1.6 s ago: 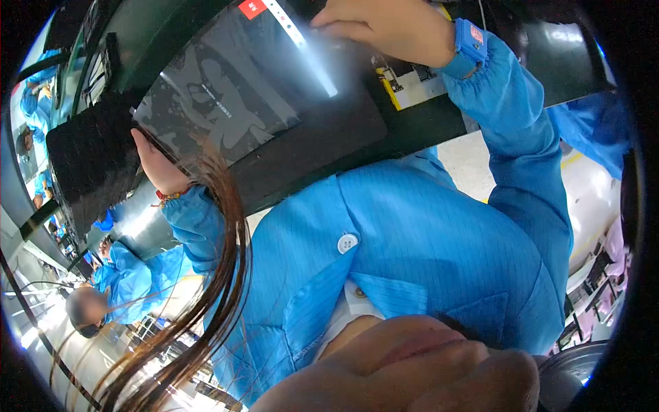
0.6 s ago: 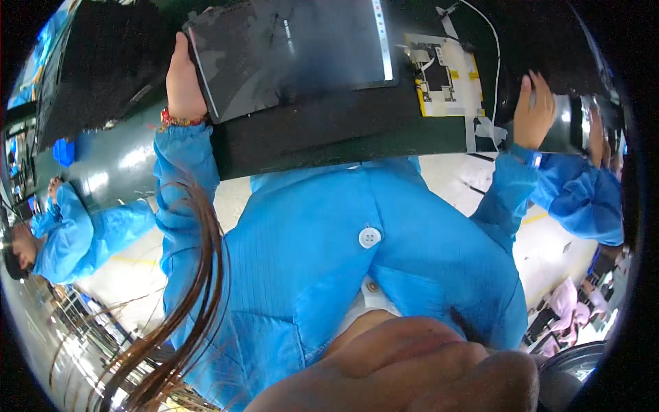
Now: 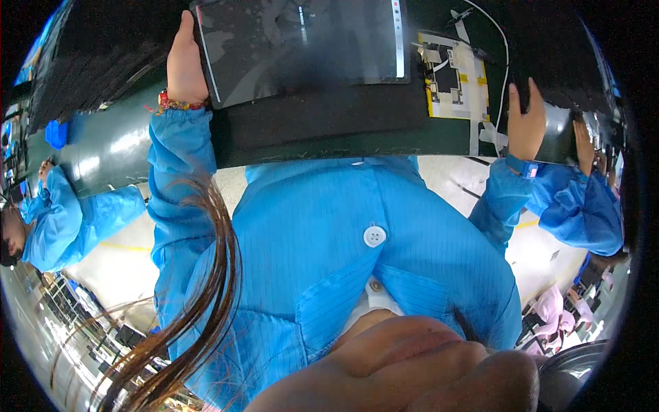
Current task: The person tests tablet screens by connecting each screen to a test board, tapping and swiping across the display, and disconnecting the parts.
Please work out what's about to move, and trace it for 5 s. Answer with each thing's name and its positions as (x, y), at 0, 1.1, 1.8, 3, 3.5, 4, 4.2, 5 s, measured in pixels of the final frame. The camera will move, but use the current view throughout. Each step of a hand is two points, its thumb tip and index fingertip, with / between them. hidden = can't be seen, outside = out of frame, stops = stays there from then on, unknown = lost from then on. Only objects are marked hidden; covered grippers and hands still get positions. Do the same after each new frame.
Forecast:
left hand: (188, 17)/(219, 8) (177, 20)/(206, 9) (175, 14)/(206, 10) (183, 21)/(216, 11) (187, 20)/(217, 11) (180, 25)/(210, 13) (184, 24)/(211, 15) (192, 9)/outside
right hand: (515, 85)/(525, 76) (424, 19)/(428, 14) (411, 28)/(409, 26) (512, 92)/(525, 85) (505, 92)/(523, 82) (441, 75)/(442, 41) (435, 39)/(431, 10) (409, 51)/(411, 37)

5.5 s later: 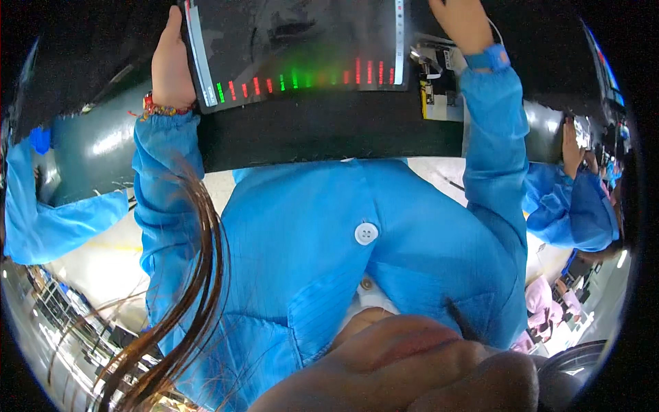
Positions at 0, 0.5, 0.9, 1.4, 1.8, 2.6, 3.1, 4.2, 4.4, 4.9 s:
tablet screen assembly: (297, 37) (288, 39) (280, 36) (278, 35) (278, 34) (287, 41) (294, 47) (299, 36) (303, 37) (299, 42)
white USB cable: (503, 37) (503, 37) hidden hidden hidden (512, 65) (495, 43) (483, 23) (491, 26) hidden
left hand: (174, 16)/(207, 6) (169, 16)/(202, 3) (162, 14)/(187, 3) (157, 13)/(184, 5) (155, 15)/(184, 4) (168, 17)/(199, 7) (165, 20)/(199, 10) (177, 14)/(206, 8) (186, 8)/(214, 5) (180, 12)/(210, 8)
right hand: outside (425, 24)/(419, 18) (425, 35)/(415, 28) (419, 35)/(412, 31) (409, 31)/(401, 25) (409, 48)/(412, 35) (411, 41)/(410, 24) (456, 48)/(453, 38) (463, 46)/(460, 33) (459, 43)/(460, 40)

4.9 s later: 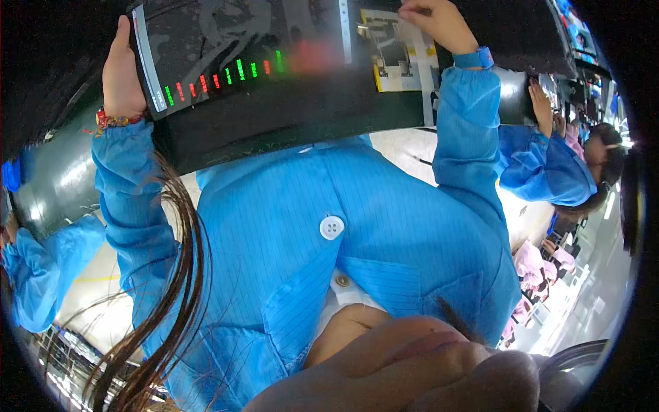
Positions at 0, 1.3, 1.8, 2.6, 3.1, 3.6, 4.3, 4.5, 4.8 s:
tablet screen assembly: (245, 37) (241, 42) (249, 28) (253, 48) (243, 42) (305, 82) (266, 52) (245, 25) (247, 15)
black marker pen: hidden hidden hidden hidden hidden hidden hidden outside (385, 3)
left hand: (129, 24)/(157, 16) (125, 20)/(149, 7) (135, 41)/(127, 7) (115, 106)/(87, 66) (113, 103)/(80, 66) (193, 133)/(208, 100) (272, 126)/(293, 91) (247, 88)/(263, 52) (244, 68)/(264, 38)
right hand: (407, 16)/(408, 14) (370, 41)/(381, 9) (366, 42)/(378, 18) (374, 43)/(388, 10) (384, 32)/(400, 6) (373, 30)/outside outside outside (322, 20)/(336, 21)

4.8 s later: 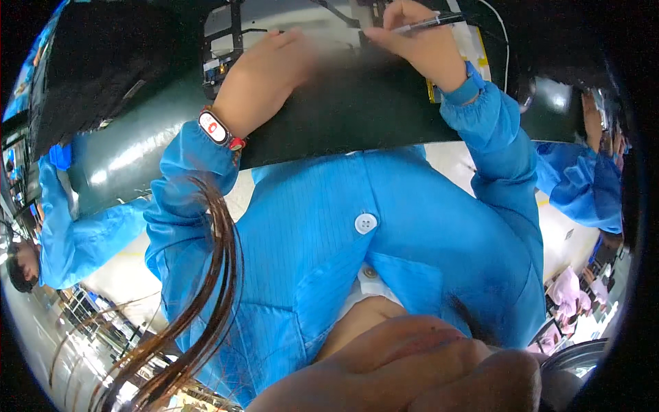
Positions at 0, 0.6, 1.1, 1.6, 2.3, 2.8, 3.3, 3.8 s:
tablet screen assembly: (297, 26) (296, 32) (296, 23) (291, 19) outside outside hidden hidden
black marker pen: (428, 23) (421, 24) outside outside outside stops
left hand: (298, 75)/(316, 46) (298, 73)/(315, 46) (262, 61)/(269, 33) (214, 51)/(205, 29) (138, 60)/(147, 14) (111, 130)/(112, 98) (23, 156)/(23, 148) (20, 144)/(20, 131)
right hand: (371, 30)/(385, 31) (377, 24)/(399, 29) outside (374, 43)/outside unknown

